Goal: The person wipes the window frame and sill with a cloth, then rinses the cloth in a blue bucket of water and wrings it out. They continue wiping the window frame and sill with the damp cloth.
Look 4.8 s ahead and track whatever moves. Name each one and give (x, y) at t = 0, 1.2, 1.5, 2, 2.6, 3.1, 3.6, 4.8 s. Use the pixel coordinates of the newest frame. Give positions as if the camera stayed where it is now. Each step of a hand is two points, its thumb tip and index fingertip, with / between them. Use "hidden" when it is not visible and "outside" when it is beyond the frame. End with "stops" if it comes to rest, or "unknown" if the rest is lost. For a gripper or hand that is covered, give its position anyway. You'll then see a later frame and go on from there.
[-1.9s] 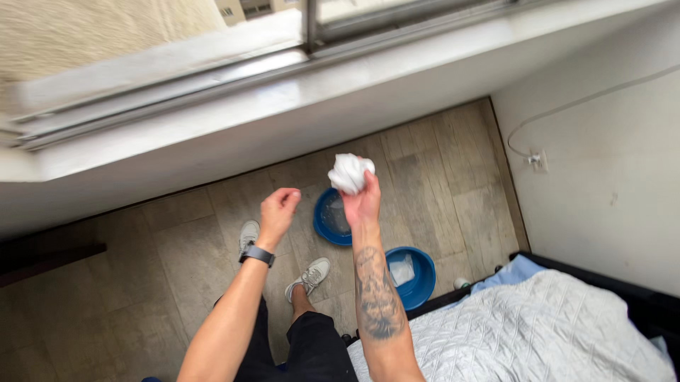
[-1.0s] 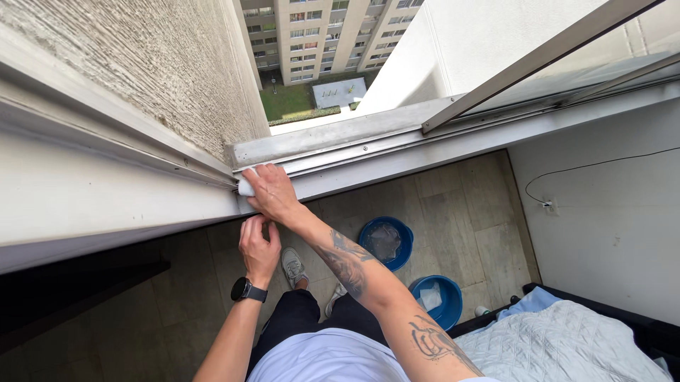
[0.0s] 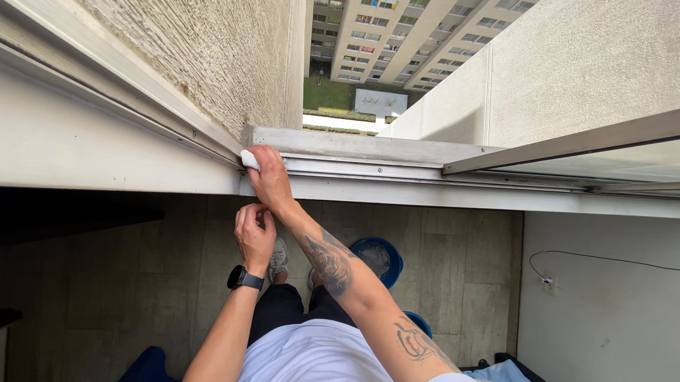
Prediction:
white cleaning cloth: (250, 159) (314, 170) (418, 179) (255, 185) (332, 193) (298, 164) (282, 140) (303, 126)
left hand: (266, 214)/(265, 209) (272, 212)/(271, 207) (273, 213)/(266, 197) (239, 226)/(235, 215) (265, 209)/(244, 182) (261, 205)/(252, 182) (271, 209)/(269, 198) (307, 174)/(291, 154)
right hand: (251, 165)/(246, 154) (326, 181)/(315, 165) (415, 187)/(417, 174) (262, 195)/(254, 189) (332, 201)/(332, 180) (306, 178)/(296, 156) (286, 146)/(282, 146) (294, 137)/(295, 134)

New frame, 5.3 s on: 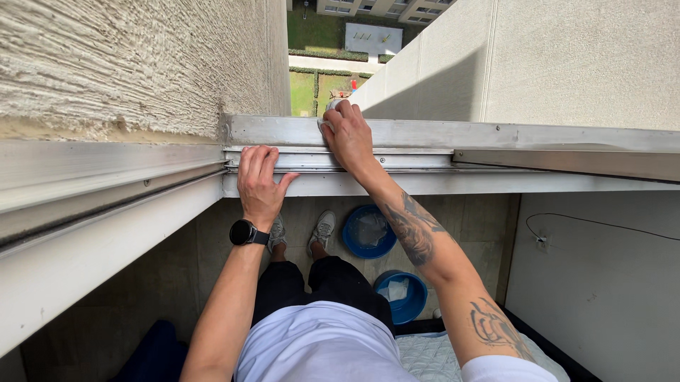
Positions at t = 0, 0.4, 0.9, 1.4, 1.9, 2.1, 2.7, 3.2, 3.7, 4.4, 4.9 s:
white cleaning cloth: (330, 110) (343, 109) (336, 116) (292, 116) (445, 122) (353, 117) (424, 135) (439, 140) (483, 140) (514, 149) (531, 151)
left hand: (301, 172)/(277, 151) (299, 170)/(276, 149) (301, 171)/(277, 149) (305, 175)/(277, 152) (305, 178)/(273, 156) (306, 176)/(275, 157) (399, 151)/(418, 128) (419, 149)/(438, 132) (465, 135)/(485, 137) (520, 141)/(518, 143) (523, 146)/(528, 145)
right hand: (325, 127)/(327, 122) (338, 128)/(342, 123) (333, 128)/(337, 123) (286, 131)/(291, 126) (430, 127)/(436, 127) (342, 132)/(345, 123) (411, 158)/(430, 131) (489, 158)/(505, 160) (482, 161)/(501, 162) (488, 144)/(501, 149) (489, 143)/(505, 147)

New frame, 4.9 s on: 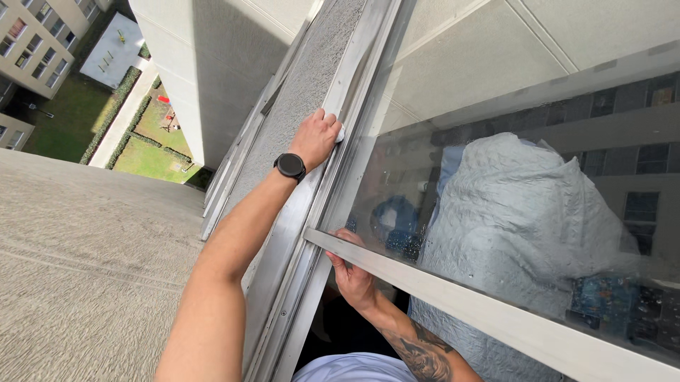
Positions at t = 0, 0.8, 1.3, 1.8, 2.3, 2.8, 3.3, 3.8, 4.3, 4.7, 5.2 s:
white cleaning cloth: (339, 134) (360, 84) (358, 89) (323, 165) (367, 50) (320, 166) (363, 45) (315, 183) (355, 63) (369, 43) (348, 95)
left hand: (331, 137)/(332, 133) (350, 80)/(353, 86) (346, 88)/(351, 94) (318, 177)/(319, 179) (361, 55)/(362, 64) (313, 169)/(314, 171) (360, 55)/(359, 64) (307, 184)/(308, 188) (354, 80)/(352, 87) (361, 38)/(362, 47) (340, 88)/(343, 96)
right hand: (325, 251)/(336, 235) (329, 249)/(331, 231) (329, 248)/(332, 230) (331, 242)/(340, 229) (329, 253)/(333, 236) (324, 247)/(325, 228) (324, 248)/(327, 232) (321, 243)/(330, 229) (329, 247)/(325, 240) (321, 244)/(322, 231) (317, 245)/(323, 225)

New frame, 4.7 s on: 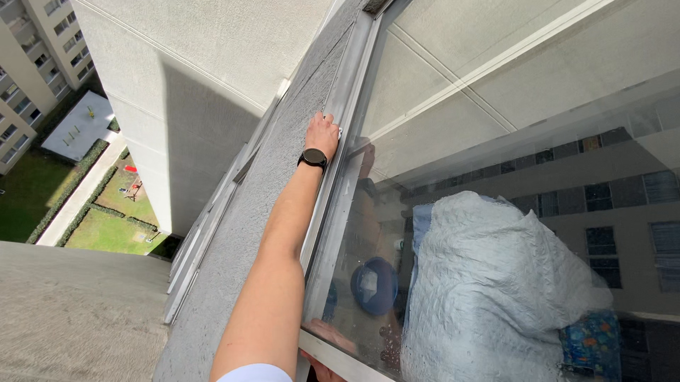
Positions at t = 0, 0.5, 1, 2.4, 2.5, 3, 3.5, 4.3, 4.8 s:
white cleaning cloth: (338, 131) (322, 178) (323, 181) outside (333, 373) (323, 376) outside (304, 139) (345, 113)
left hand: (330, 127)/(331, 133) (313, 172)/(317, 179) (316, 179)/(318, 183) outside outside outside/(300, 379) outside (310, 149)/(302, 126) (331, 123)/(349, 107)
right hand: (302, 347)/(303, 330) (298, 343)/(303, 319) (300, 334)/(307, 317) (317, 378)/(298, 381) (319, 359)/(310, 352) (331, 367)/(315, 351) outside (299, 350)/(308, 307) (304, 326)/(315, 291)

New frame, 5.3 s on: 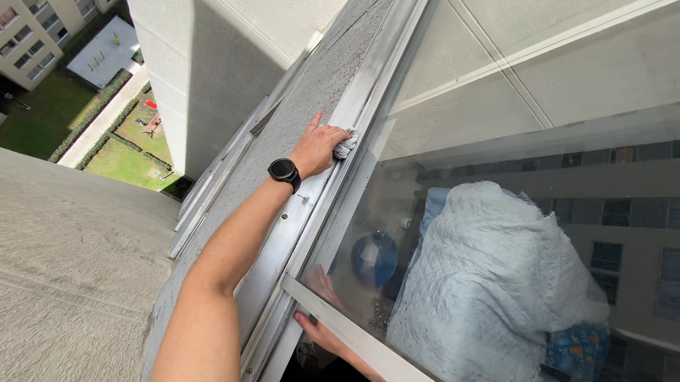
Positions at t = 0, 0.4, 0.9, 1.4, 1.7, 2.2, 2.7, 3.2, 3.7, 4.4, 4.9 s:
white cleaning cloth: (344, 144) (313, 205) (337, 159) (374, 78) (366, 103) (316, 196) (299, 240) (261, 322) outside (239, 324) outside
left hand: (326, 147)/(349, 138) (292, 206)/(317, 200) (349, 130)/(354, 119) (365, 83)/(380, 73) (350, 113)/(366, 106) (297, 206)/(313, 206) (280, 256)/(296, 252) (241, 349)/(256, 336) outside outside outside
right hand: (296, 311)/(307, 273) (292, 314)/(307, 271) (297, 316)/(299, 282) (303, 312)/(304, 277) (298, 314)/(307, 276) (293, 319)/(304, 280) (302, 315)/(306, 273) (309, 327)/(311, 285) (317, 367)/(308, 339) (237, 339)/(229, 336) outside

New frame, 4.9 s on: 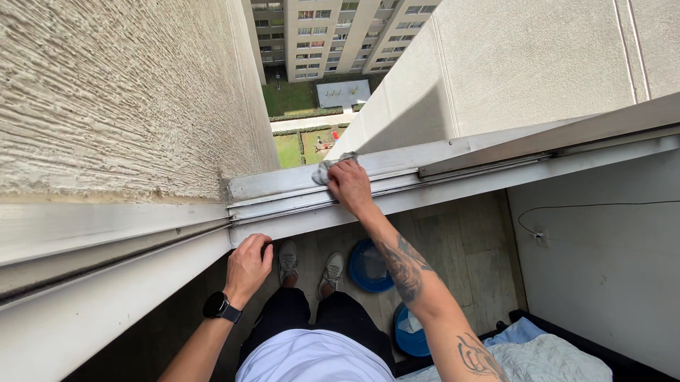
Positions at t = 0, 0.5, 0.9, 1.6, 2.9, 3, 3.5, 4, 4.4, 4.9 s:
white cleaning cloth: (333, 169) (270, 174) (242, 179) (290, 174) (266, 171) (298, 164) (316, 166) (355, 156) (294, 170) (393, 158)
left hand: (269, 247)/(270, 243) (249, 271)/(250, 267) (251, 272)/(251, 269) (264, 270)/(265, 267) (271, 203)/(264, 201) (274, 203)/(266, 202) (273, 203)/(264, 204) (274, 205)/(265, 204) (275, 206)/(265, 204) (277, 212)/(265, 212)
right hand: (331, 179)/(332, 179) (263, 193)/(249, 184) (240, 198)/(234, 192) (284, 189)/(276, 192) (264, 196)/(254, 187) (298, 184)/(285, 176) (309, 186)/(296, 174) (351, 172)/(341, 164) (279, 190)/(271, 180) (387, 170)/(380, 168)

